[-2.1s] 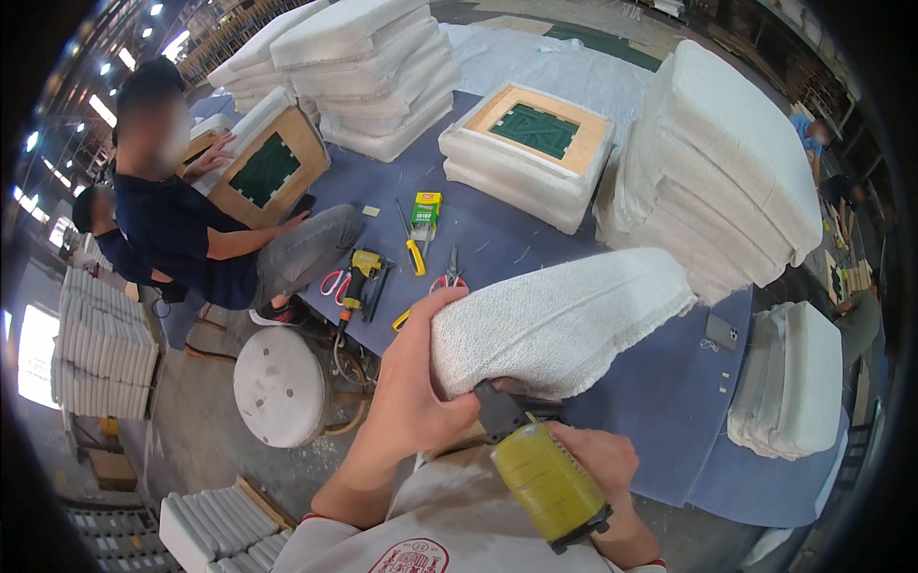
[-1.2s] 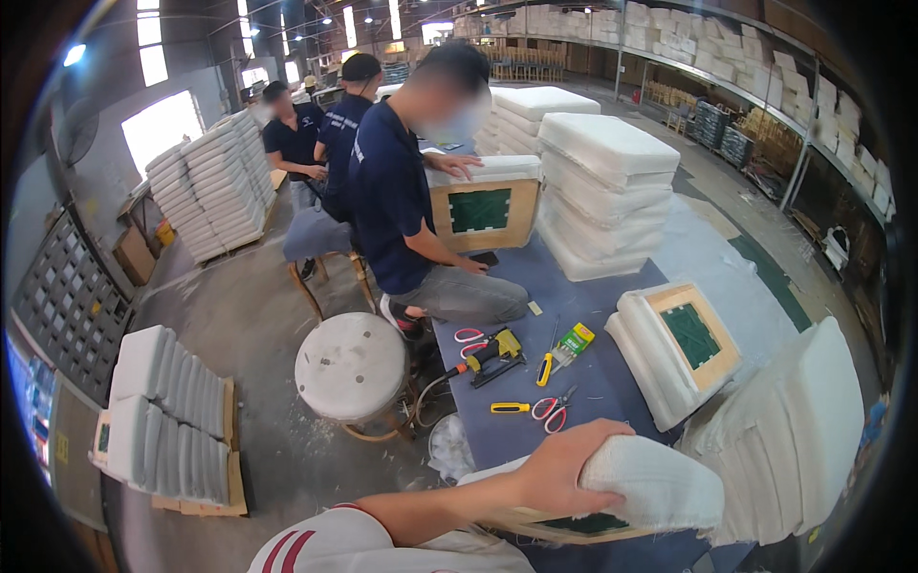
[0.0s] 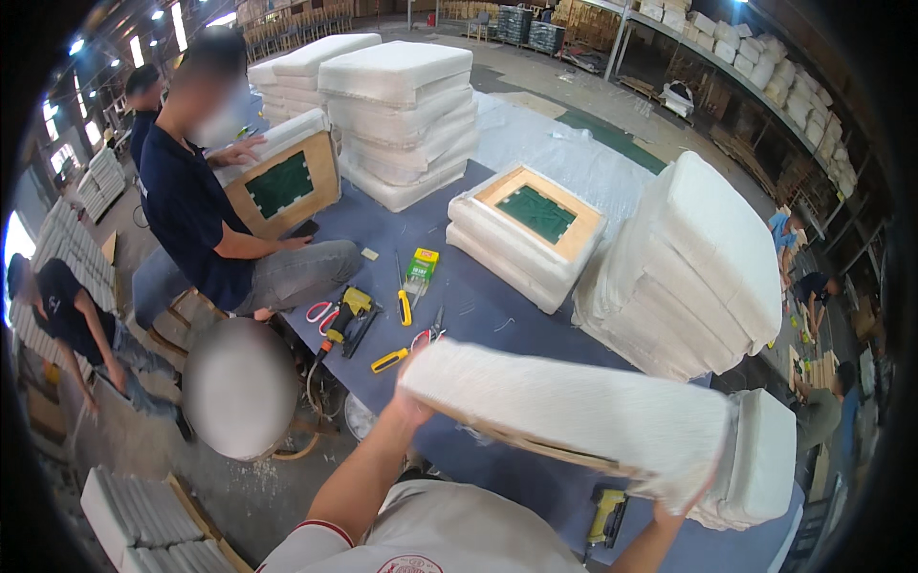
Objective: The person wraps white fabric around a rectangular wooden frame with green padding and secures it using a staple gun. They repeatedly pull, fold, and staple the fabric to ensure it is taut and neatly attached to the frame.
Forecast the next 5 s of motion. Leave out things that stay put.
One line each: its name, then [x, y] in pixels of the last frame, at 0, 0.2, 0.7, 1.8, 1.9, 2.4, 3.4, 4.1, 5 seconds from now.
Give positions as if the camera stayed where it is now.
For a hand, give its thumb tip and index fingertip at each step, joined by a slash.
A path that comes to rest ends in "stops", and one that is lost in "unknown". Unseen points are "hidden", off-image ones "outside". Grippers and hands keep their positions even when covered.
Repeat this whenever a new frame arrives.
white fabric-covered wooden seat frame with green webbing: [567, 415] [589, 384] [589, 405] [508, 430] [507, 428] [547, 396] [649, 493] [649, 489] [627, 481]
left hand: [416, 343]/[447, 343] [494, 379]/[489, 261] [558, 397]/[580, 356] [297, 484]/[304, 518] [338, 444]/[331, 476] [364, 399]/[364, 400] [610, 443]/[613, 410] [589, 428]/[591, 377] [567, 431]/[564, 379]
right hand: [650, 469]/[706, 436] [665, 467]/[697, 457] [634, 410]/[651, 372] [595, 370]/[591, 346] [585, 378]/[580, 352] [627, 404]/[617, 385] [667, 522]/[687, 509] [677, 531]/[685, 515] outside

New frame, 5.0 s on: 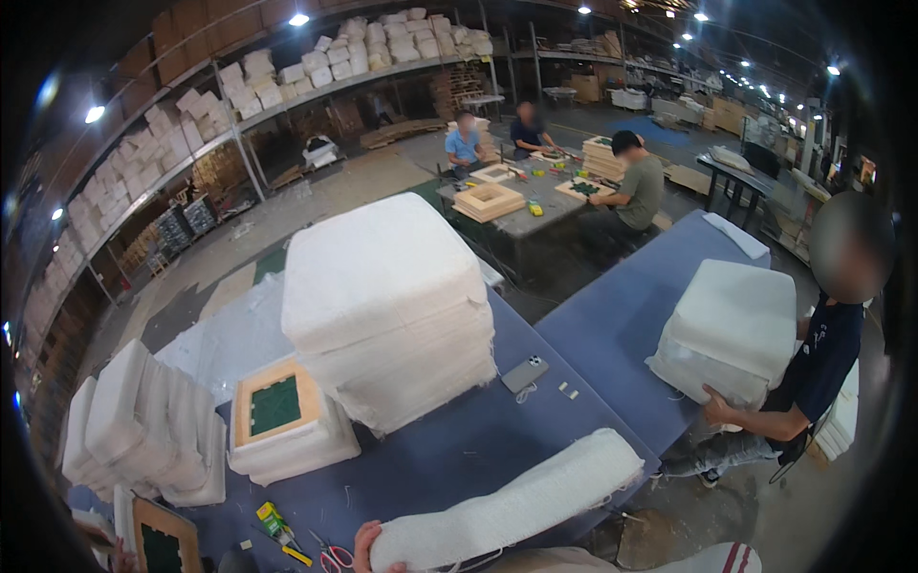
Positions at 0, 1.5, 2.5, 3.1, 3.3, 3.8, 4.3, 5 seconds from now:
white fabric-covered wooden seat frame with green webbing: [509, 513] [495, 513] [458, 514] [486, 480] [471, 477] [458, 485] [470, 477] [453, 482]
left hand: [402, 563]/[374, 525] [414, 545]/[391, 515] [397, 511]/[387, 489] [466, 421]/[462, 429] [456, 416]/[448, 425] [463, 408]/[457, 420] [457, 429]/[453, 430] [428, 534]/[374, 494]
right hand: [626, 536]/[628, 527] [569, 572]/[572, 569] outside outside outside outside outside [487, 479]/[457, 425]

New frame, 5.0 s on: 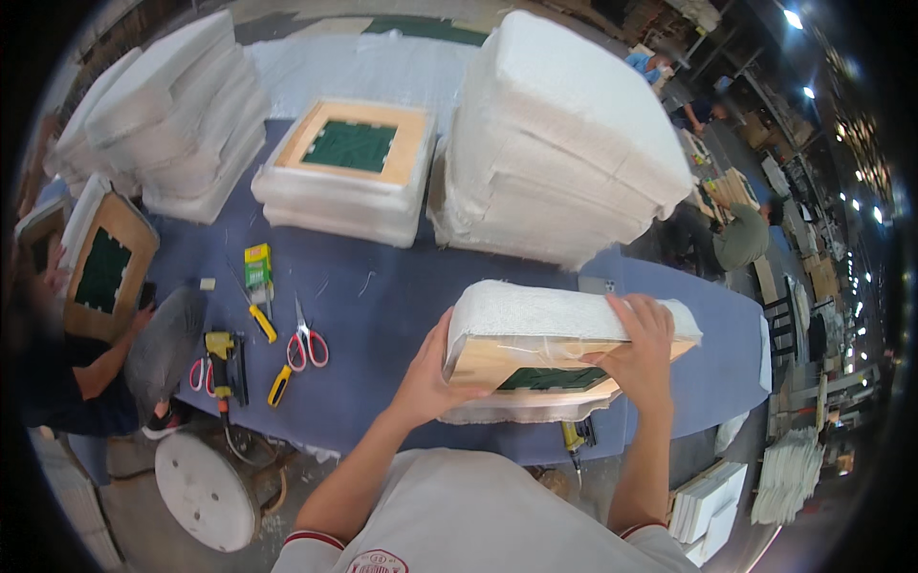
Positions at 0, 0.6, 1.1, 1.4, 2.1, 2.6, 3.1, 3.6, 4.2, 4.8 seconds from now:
white fabric-covered wooden seat frame with green webbing: [559, 351] [553, 362] [522, 380] [491, 377] [454, 388] [435, 386] [466, 384] [444, 376] [436, 389] [436, 428]
left hand: [485, 389]/[450, 309] [510, 388]/[498, 286] [445, 384]/[470, 328] [410, 370]/[437, 321] [466, 349]/[488, 324] [520, 343]/[509, 327] [500, 269]/[489, 290] [473, 250]/[462, 275] [455, 266]/[456, 277] [445, 363]/[427, 346]
right hand: [584, 369]/[609, 301] [587, 402]/[632, 334] [579, 370]/[591, 331] [554, 344]/[558, 310] [599, 320]/[596, 286] [619, 310]/[619, 306] [584, 268]/[572, 269] [534, 258]/[527, 246] [514, 269]/[494, 205] [456, 347]/[434, 258]

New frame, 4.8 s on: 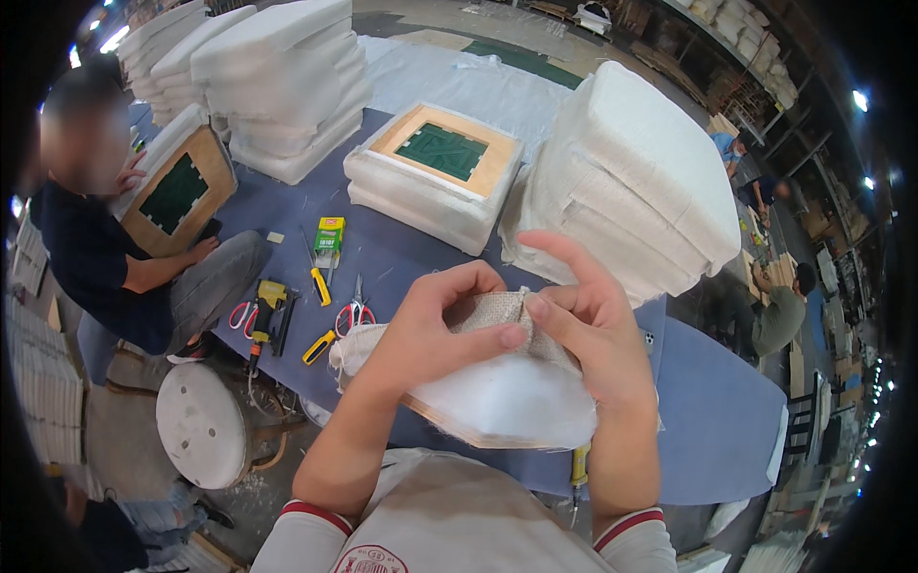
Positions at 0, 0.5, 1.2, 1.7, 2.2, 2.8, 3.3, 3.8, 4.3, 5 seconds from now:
white fabric-covered wooden seat frame with green webbing: [488, 384] [493, 344] [525, 211] [534, 202] [553, 276] [638, 432] [617, 462] [607, 457] [594, 431] [534, 399]
left hand: [512, 329]/[498, 315] [520, 296]/[514, 279] [543, 209]/[540, 194] [530, 197]/[526, 199] [532, 254]/[527, 247] [614, 492]/[636, 482] [602, 495]/[652, 449] [588, 495]/[608, 471] [557, 496]/[602, 467] [493, 457]/[512, 350]
right hand: [529, 311]/[525, 241] [538, 284]/[577, 205] [563, 203]/[564, 176] [556, 187]/[564, 159] [562, 273]/[563, 261] [661, 459]/[623, 475] [619, 500]/[606, 478] [600, 502]/[590, 475] [553, 492]/[550, 483] [482, 465]/[472, 455]

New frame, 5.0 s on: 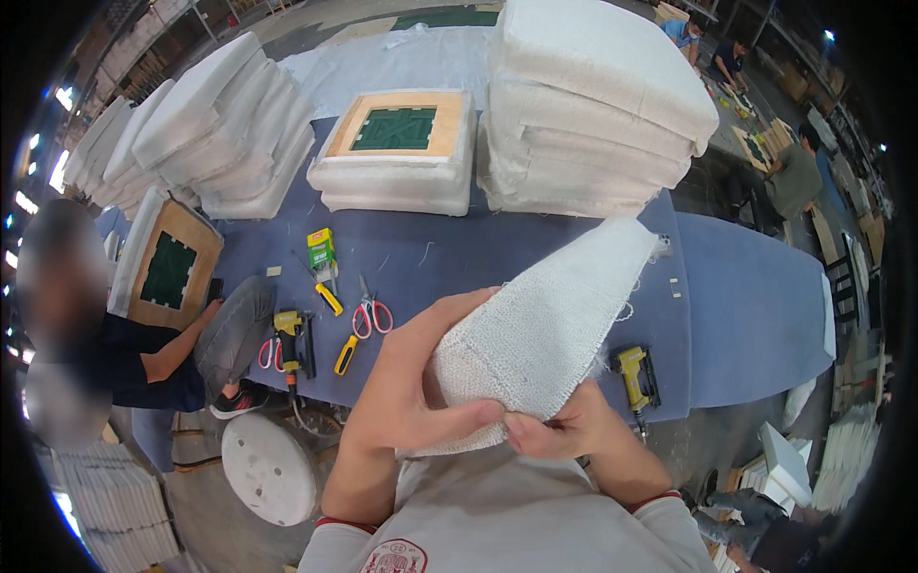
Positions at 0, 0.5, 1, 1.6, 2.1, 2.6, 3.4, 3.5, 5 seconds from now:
white fabric-covered wooden seat frame with green webbing: [534, 337] [544, 309] [621, 316] [583, 328] [570, 338] [551, 404] [540, 436] [539, 438] [529, 320]
small staple strip with cream ends: [676, 288] [676, 288] [676, 288] hidden hidden [699, 354] [609, 473] [608, 472] [650, 330]
left hand: [503, 409]/[492, 293] [467, 388]/[399, 305] [597, 408]/[512, 334] [566, 405]/[498, 335] [550, 393]/[501, 316] [586, 441]/[573, 366] [595, 482]/[607, 421] [594, 480]/[607, 419] [452, 268]/[419, 232]
right hand: [502, 420]/[490, 413] [462, 430]/[450, 407] [620, 373]/[620, 357] [655, 307]/[655, 290] [669, 324]/[686, 309] [703, 356]/[743, 294] [619, 457]/[653, 399] [618, 455]/[652, 397] [649, 331]/[652, 322]

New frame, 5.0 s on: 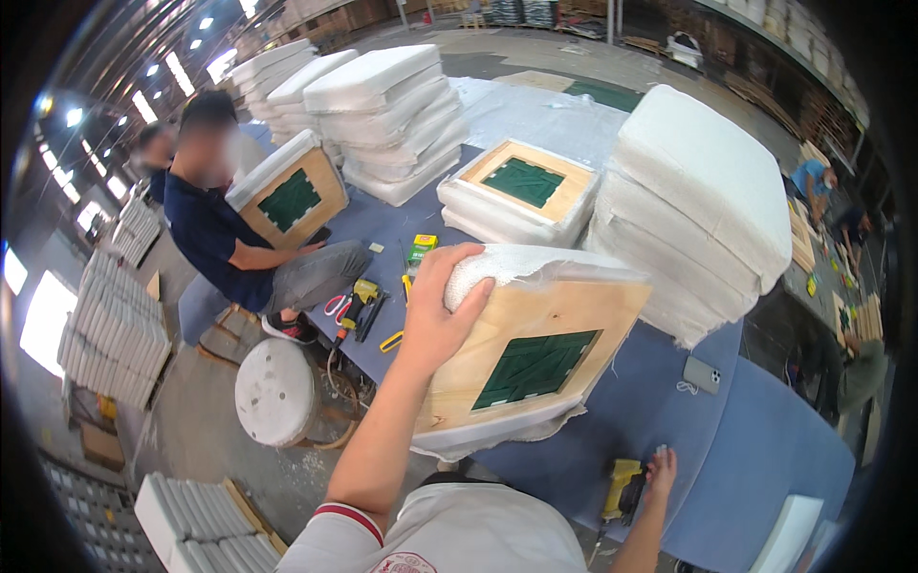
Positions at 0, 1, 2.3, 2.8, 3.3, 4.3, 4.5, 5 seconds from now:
white fabric-covered wooden seat frame with green webbing: [528, 351] [520, 311] [608, 363] [630, 387] [598, 467] [556, 362] [555, 361] [528, 360]
yellow pneumatic staple gun: [622, 490] [608, 434] [565, 455] [644, 491] [633, 493] stops
left hand: [489, 285]/[478, 249] [504, 295]/[502, 248] [561, 309]/[553, 250] [567, 360]/[575, 302] [438, 348]/[474, 340] [505, 357]/[500, 280] [491, 356]/[482, 282] [433, 346]/[421, 301]
right hand: [661, 454]/[668, 448] [581, 443]/[592, 433] [551, 472]/[574, 450] [619, 484]/[650, 489] [554, 509]/[599, 462] [642, 451]/[678, 450] [632, 434]/[695, 426] [664, 429]/[691, 415]

